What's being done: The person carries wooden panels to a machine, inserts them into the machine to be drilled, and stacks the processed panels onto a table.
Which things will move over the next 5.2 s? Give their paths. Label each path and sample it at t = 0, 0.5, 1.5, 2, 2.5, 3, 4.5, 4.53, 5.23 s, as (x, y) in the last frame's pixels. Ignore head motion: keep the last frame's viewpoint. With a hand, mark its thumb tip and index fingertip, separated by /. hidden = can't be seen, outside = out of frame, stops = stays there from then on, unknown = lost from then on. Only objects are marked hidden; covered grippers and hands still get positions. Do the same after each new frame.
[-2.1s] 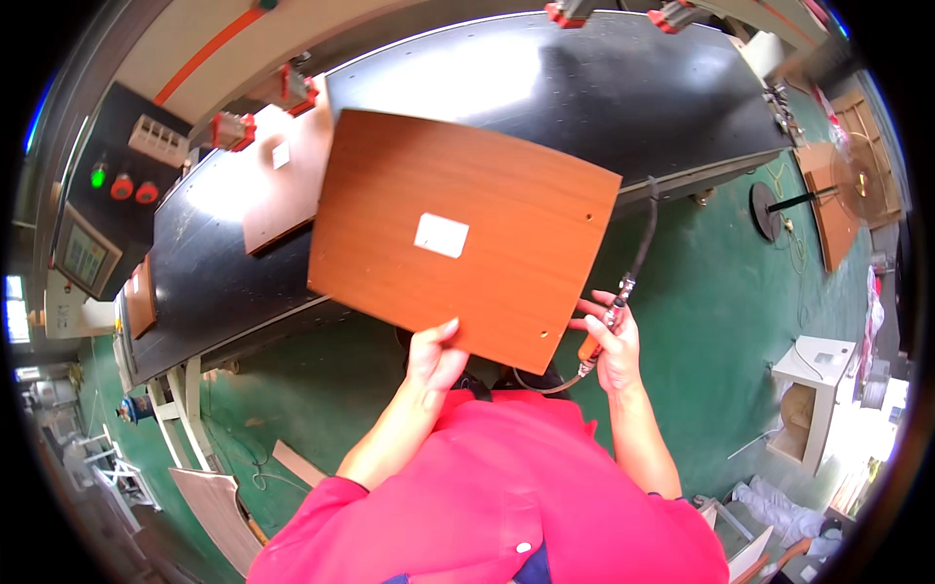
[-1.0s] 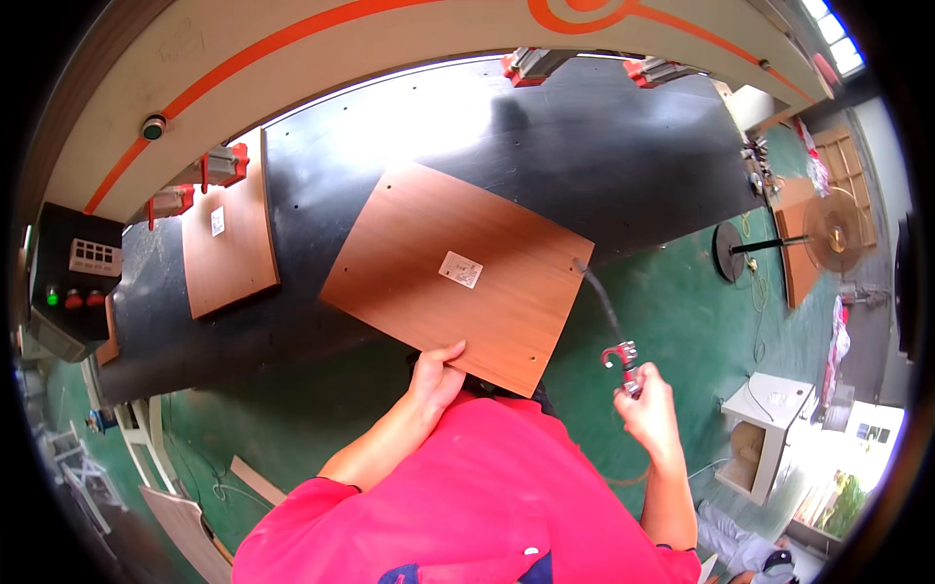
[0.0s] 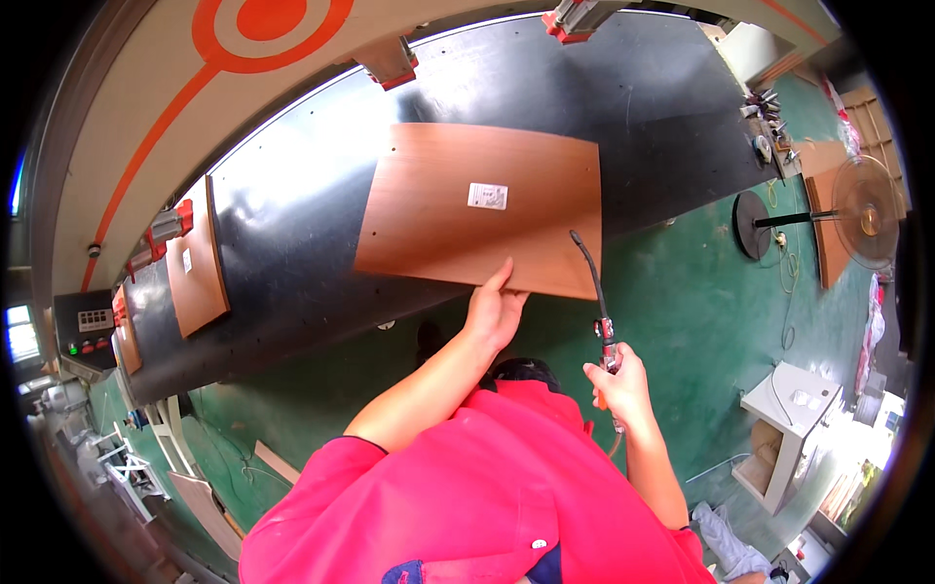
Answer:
air blow gun with long black nozzle: (608, 343) (637, 354) (585, 368) (610, 311) (666, 241) (407, 311) (234, 351) (234, 358) (276, 349)
brown wooden panel with white label: (485, 204) (510, 196) (529, 201) (524, 132) stops
left hand: (501, 261)/(506, 250) (505, 261)/(492, 240) (571, 215)/(582, 156) (429, 257)/(397, 227) (504, 268)/(500, 252) (280, 346)/(279, 341) (170, 335)/(161, 337) (171, 332)/(161, 334) (235, 311)/(220, 288)
right hand: (587, 365)/(605, 364) (617, 370)/(631, 374) (575, 376)/(586, 378) (588, 324)/(597, 309) (650, 245)/(656, 240) (403, 334)/(405, 319) (238, 368)/(240, 359) (237, 372)/(238, 363) (266, 355)/(279, 357)

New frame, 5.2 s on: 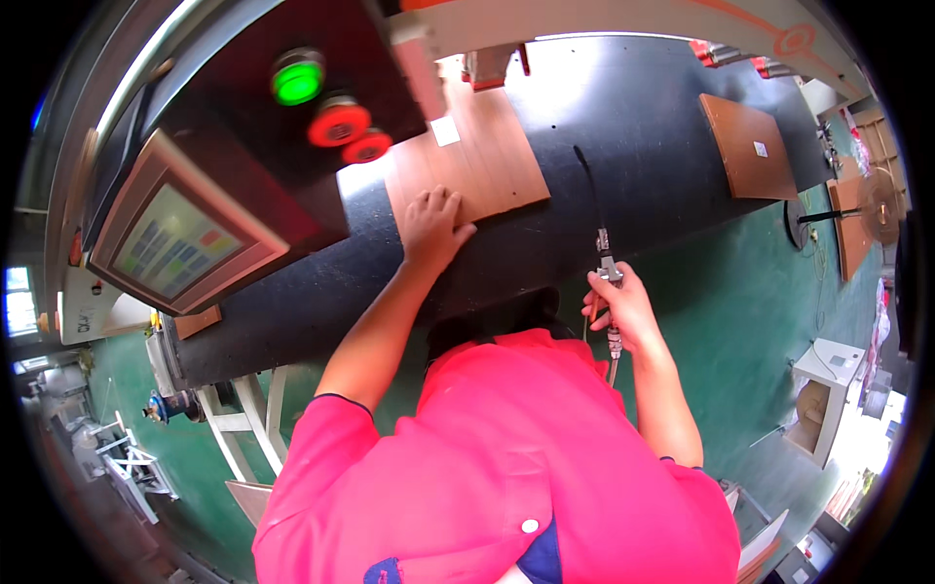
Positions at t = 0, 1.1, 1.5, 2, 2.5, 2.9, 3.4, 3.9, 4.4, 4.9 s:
air blow gun with long black nozzle: (608, 267) (653, 149) (604, 212) (539, 251) (387, 320) (316, 336) (318, 353) (294, 298) (332, 301) (297, 255)
brown wooden panel with white label: (197, 318) (197, 318) (197, 318) (197, 318) (167, 310) (194, 337) (203, 346) (207, 341) (235, 317) (214, 324)
left hand: (466, 228)/(452, 194) (464, 229)/(453, 198) (434, 264)/(406, 241) (248, 292)/(228, 293) (236, 295)/(225, 293) (285, 331)/(266, 320) (253, 365)/(224, 354) (278, 366)/(255, 364) (236, 289)/(227, 288) (235, 351)/(230, 362)
right hand: (590, 274)/(598, 279) (655, 142)/(640, 170) (604, 215)/(595, 234) (537, 250)/(540, 270) (386, 324)/(401, 334) (312, 341)/(328, 347) (314, 356)/(331, 359) (292, 313)/(308, 308) (324, 316)/(336, 306) (296, 271)/(302, 265)

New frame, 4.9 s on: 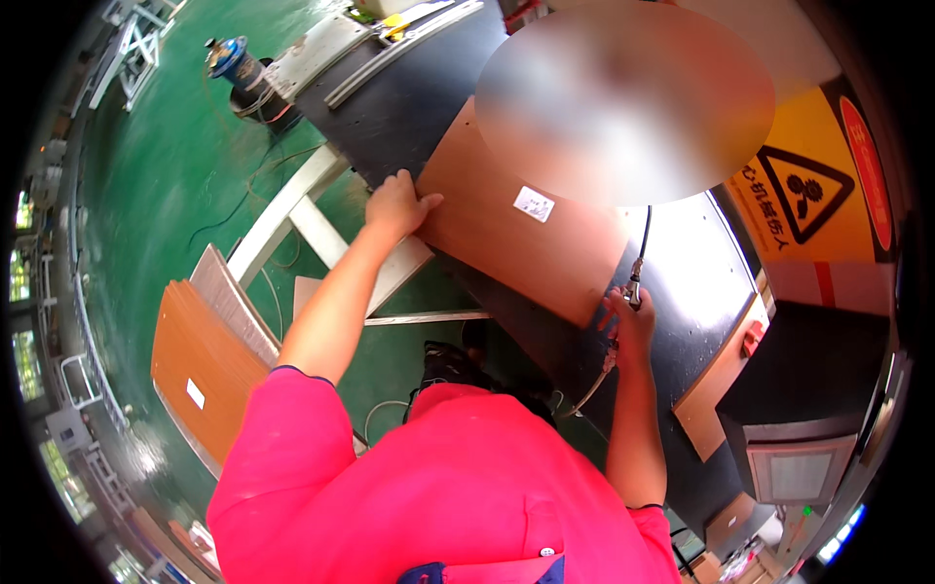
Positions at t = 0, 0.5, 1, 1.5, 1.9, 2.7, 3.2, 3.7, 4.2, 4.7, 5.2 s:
air blow gun with long black nozzle: (633, 289) (647, 267) (634, 261) (621, 329) (628, 344) (604, 321) (582, 338) (599, 369) (585, 421) (586, 425) (595, 431)
brown wooden panel with white label: (529, 209) (525, 215) (494, 189) (503, 97) (513, 85) (518, 91) (529, 104) stops
left hand: (436, 195)/(409, 186) (471, 271)/(450, 266) (515, 279)/(503, 218) (519, 180)/(497, 127) (525, 167)/(502, 116) (531, 171)/(509, 120) (530, 171)/(506, 121) (527, 169)/(506, 118) (529, 164)/(502, 112) (561, 79)/(548, 30) (604, 53)/outside
right hand: (615, 293)/(619, 293) (628, 272)/(632, 270) (620, 265)/(618, 264) (601, 340)/(606, 329) (617, 341)/(604, 337) (586, 326)/(589, 345) (560, 344)/(566, 365) (578, 373)/(579, 392) (566, 424)/(566, 439) (566, 430)/(565, 441) (576, 433)/(575, 446)

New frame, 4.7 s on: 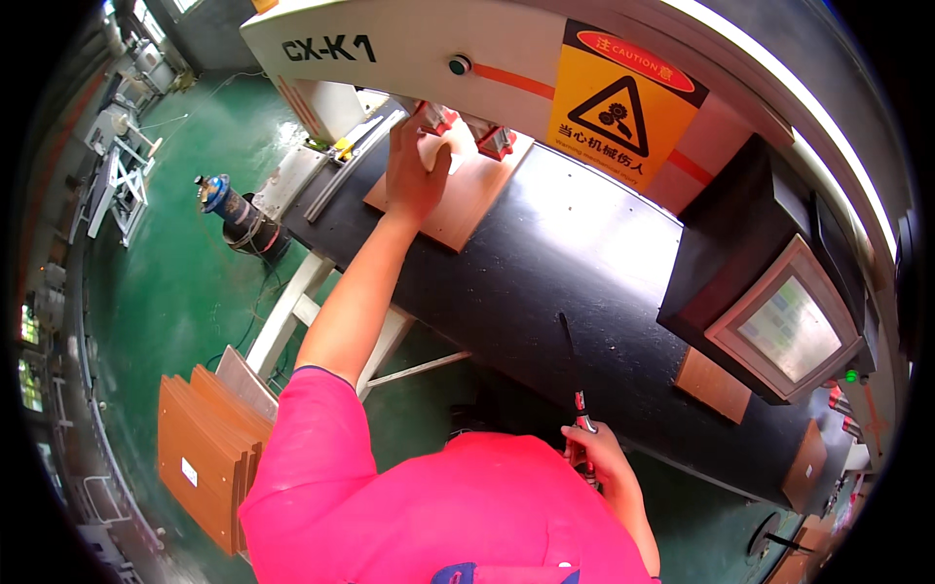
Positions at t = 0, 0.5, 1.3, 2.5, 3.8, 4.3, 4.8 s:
air blow gun with long black nozzle: (583, 418) (593, 418) (627, 458) (728, 485) (736, 542) (756, 516) (770, 510)
brown wooden panel with white label: (716, 380) (716, 380) (716, 380) (712, 408) (779, 490) (793, 474) (793, 464)
left hand: (445, 150)/(424, 119) (462, 119)/(445, 67) (551, 278)/(554, 250) (641, 451)/(646, 414) (757, 463)/(759, 447) (788, 438)/(786, 423) (791, 422)/(787, 405)
right hand: (565, 428)/(570, 440) (574, 426)/(580, 439) (613, 459)/(612, 474) (715, 483)/(712, 484) (731, 534)/(738, 531) (755, 503)/(754, 510) (770, 501)/(767, 504)

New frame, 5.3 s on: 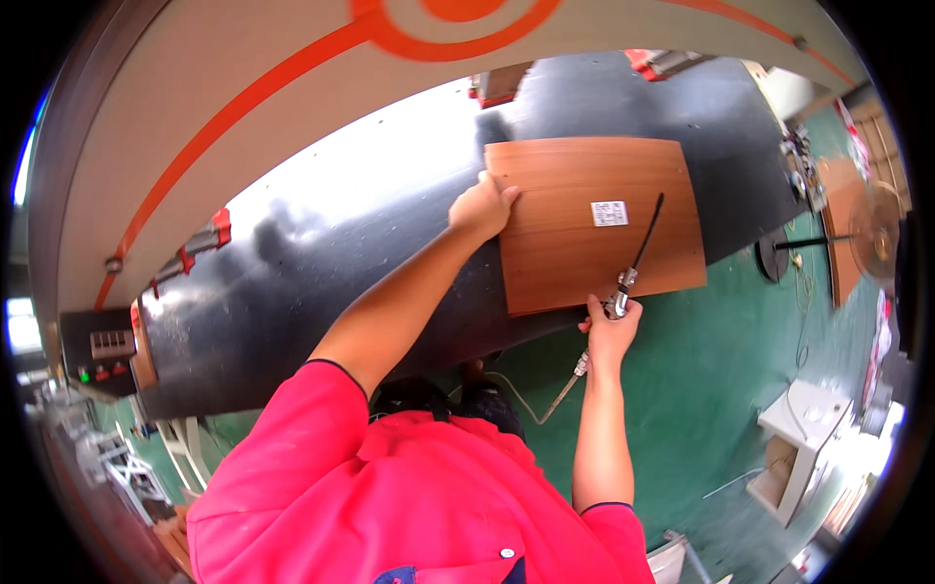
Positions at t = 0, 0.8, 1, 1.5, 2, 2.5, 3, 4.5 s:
air blow gun with long black nozzle: (622, 295) (316, 379) (250, 425) (151, 488) (147, 488) (142, 490) (132, 472) (269, 561)
brown wooden panel with white label: hidden (171, 553) (171, 553) (176, 558) (176, 554) (175, 561) (162, 533) (199, 518)
left hand: (516, 187)/(485, 188) (271, 476)/(278, 475) (245, 539)/(252, 537) (202, 568)/(210, 563) (203, 564)/(212, 564) (195, 577)/(197, 574) (211, 559)/(205, 556) (221, 440)/(225, 439)
right hand: (592, 295)/(613, 300) (320, 397)/(327, 395) (262, 439)/(264, 432) (159, 498)/(159, 490) (153, 500)/(154, 492) (151, 501)/(151, 496) (144, 486)/(142, 474) (266, 555)/(246, 548)

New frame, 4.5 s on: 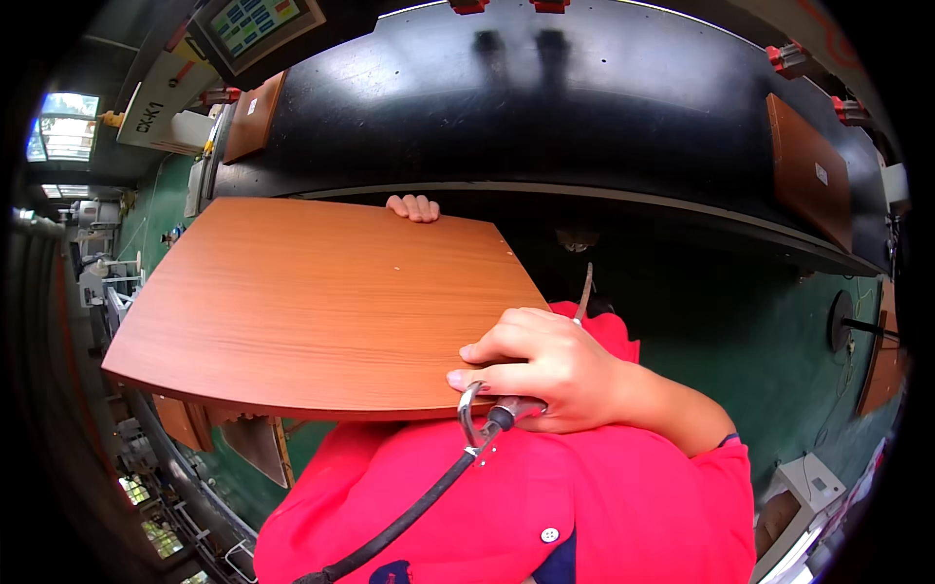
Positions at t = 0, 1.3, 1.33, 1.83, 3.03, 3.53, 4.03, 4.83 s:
air blow gun with long black nozzle: (504, 415) (667, 273) (665, 269) (657, 230) (623, 154) (629, 168) (695, 104) (686, 43)
brown wooden panel with white label: (336, 299) (539, 186) (538, 186) (533, 185) (519, 84) (518, 58) stops
left hand: (387, 216)/(402, 212) (453, 223)/(473, 234) (455, 224)/(474, 237) (455, 215)/(474, 235) (525, 193)/(502, 128) (515, 151)/(496, 90) stops
right hand: (485, 404)/(456, 380) (635, 276)/(645, 259) (634, 272)/(643, 256) (642, 243)/(651, 248) (608, 167)/(615, 168) (616, 175)/(622, 176) (681, 107)/(677, 109) (675, 37)/(668, 54)

